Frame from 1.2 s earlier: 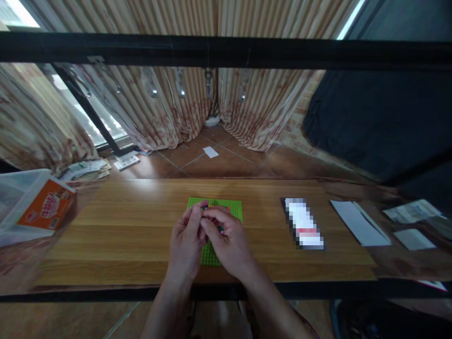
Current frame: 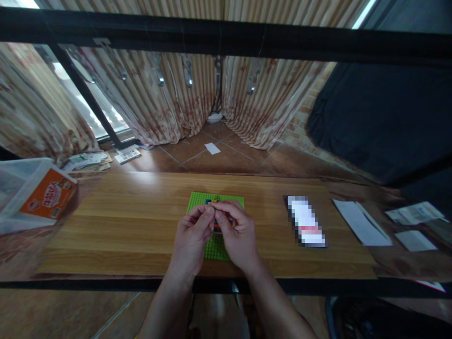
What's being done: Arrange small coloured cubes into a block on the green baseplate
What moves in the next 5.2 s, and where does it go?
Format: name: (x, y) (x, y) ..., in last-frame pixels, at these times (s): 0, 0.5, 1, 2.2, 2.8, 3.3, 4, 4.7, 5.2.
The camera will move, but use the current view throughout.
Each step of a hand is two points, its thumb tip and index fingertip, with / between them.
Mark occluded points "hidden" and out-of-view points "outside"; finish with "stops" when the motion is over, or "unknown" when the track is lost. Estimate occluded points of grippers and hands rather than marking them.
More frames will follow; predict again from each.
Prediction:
small yellow cube: hidden (213, 205) (213, 205) (187, 213) hidden hidden hidden hidden hidden
left hand: (217, 208)/(213, 217) (218, 210)/(212, 218) (218, 209)/(213, 218) (201, 208)/(201, 208) (207, 208)/(206, 206) (211, 209)/(205, 204) (210, 202)/(209, 199) (210, 204)/(208, 202) (182, 200)/(193, 199)
right hand: (218, 212)/(209, 208) (217, 216)/(208, 210) (218, 215)/(213, 208) (236, 205)/(232, 202) (235, 206)/(231, 203) (237, 205)/(231, 204) (234, 210)/(229, 202) (233, 208)/(227, 201) (236, 203)/(233, 198)

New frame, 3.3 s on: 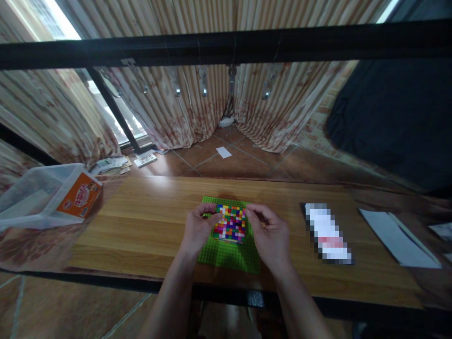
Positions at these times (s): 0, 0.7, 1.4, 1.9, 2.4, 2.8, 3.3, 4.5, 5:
small white cube: hidden hidden hidden (202, 221) (215, 221) hidden hidden hidden hidden
left hand: (223, 214)/(218, 209) (223, 207)/(221, 204) (223, 209)/(220, 207) (195, 205)/(205, 204) (205, 210)/(221, 202) (205, 212)/(223, 202) (227, 216)/(227, 210) (227, 212)/(228, 213) (227, 212)/(228, 215)
right hand: (250, 212)/(245, 210) (247, 217)/(242, 207) (247, 215)/(239, 206) (250, 210)/(246, 203) (216, 227)/(209, 224) (219, 223)/(209, 222) (231, 214)/(226, 213) stops

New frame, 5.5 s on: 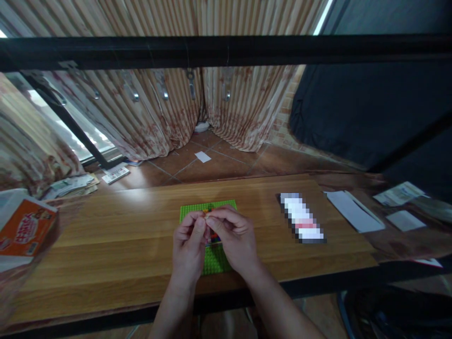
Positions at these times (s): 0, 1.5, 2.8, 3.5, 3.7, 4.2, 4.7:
small orange cube: (205, 214) hidden hidden hidden hidden hidden (218, 208)
left hand: (205, 220)/(206, 218) (188, 215)/(192, 221) (188, 216)/(193, 223) (195, 214)/(200, 226) (198, 215)/(201, 231) (200, 217)/(203, 230) (192, 216)/(195, 221)
right hand: (208, 219)/(204, 221) (211, 217)/(214, 215) (210, 218)/(213, 210) (203, 223)/(194, 218) (203, 222)/(193, 220) (204, 221)/(196, 220) (223, 209)/(218, 209)

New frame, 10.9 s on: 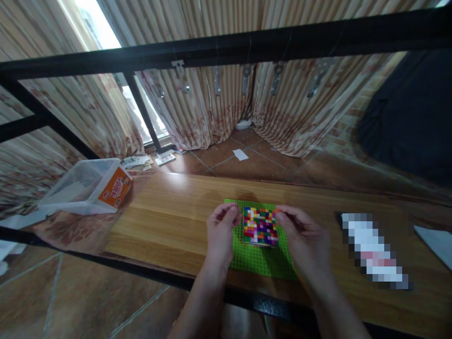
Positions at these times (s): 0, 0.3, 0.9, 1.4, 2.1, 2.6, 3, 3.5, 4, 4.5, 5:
small orange cube: (278, 212) (273, 211) (270, 214) (271, 218) (271, 218) (282, 215) (292, 215) (298, 219) (287, 220) (287, 223) (290, 216)
left hand: (240, 208)/(237, 207) (246, 206)/(246, 204) (256, 208)/(257, 210) (261, 208)/(259, 208) (264, 211)/(258, 210) (260, 207)/(260, 210) (259, 209)/(259, 211) (259, 208)/(258, 212) (269, 214)/(267, 215) (272, 216)/(266, 217) (244, 196)/(251, 204)
right hand: (277, 215)/(273, 210) (274, 215)/(269, 212) (274, 217)/(266, 215) (274, 219)/(266, 216) (274, 220)/(265, 215) (283, 218)/(277, 215) (294, 217)/(287, 212) (300, 220)/(293, 216) (289, 221)/(282, 218) (289, 225)/(283, 224) (288, 223)/(285, 223)

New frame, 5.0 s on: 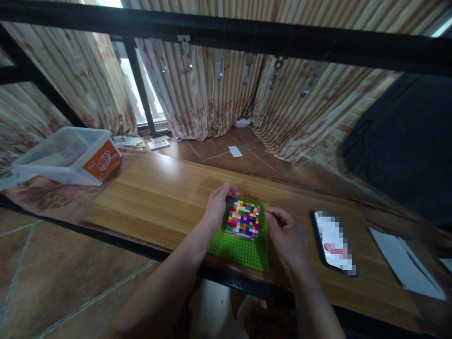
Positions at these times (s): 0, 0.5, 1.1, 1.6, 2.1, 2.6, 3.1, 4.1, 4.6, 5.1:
left hand: (231, 182)/(236, 192) (229, 184)/(241, 193) (226, 191)/(237, 194) (229, 194)/(228, 195) (233, 226)/(238, 195) (232, 228)/(240, 195) (232, 228)/(241, 196) (233, 229)/(241, 197) (190, 173)/(221, 175) (197, 178)/(219, 182)
right hand: (267, 211)/(264, 212) (277, 199)/(272, 204) (267, 202)/(261, 207) (287, 208)/(290, 210) (258, 227)/(259, 228) (255, 233)/(254, 224) (256, 233)/(255, 225) (251, 230)/(251, 216) (256, 222)/(254, 215) (271, 222)/(270, 212)

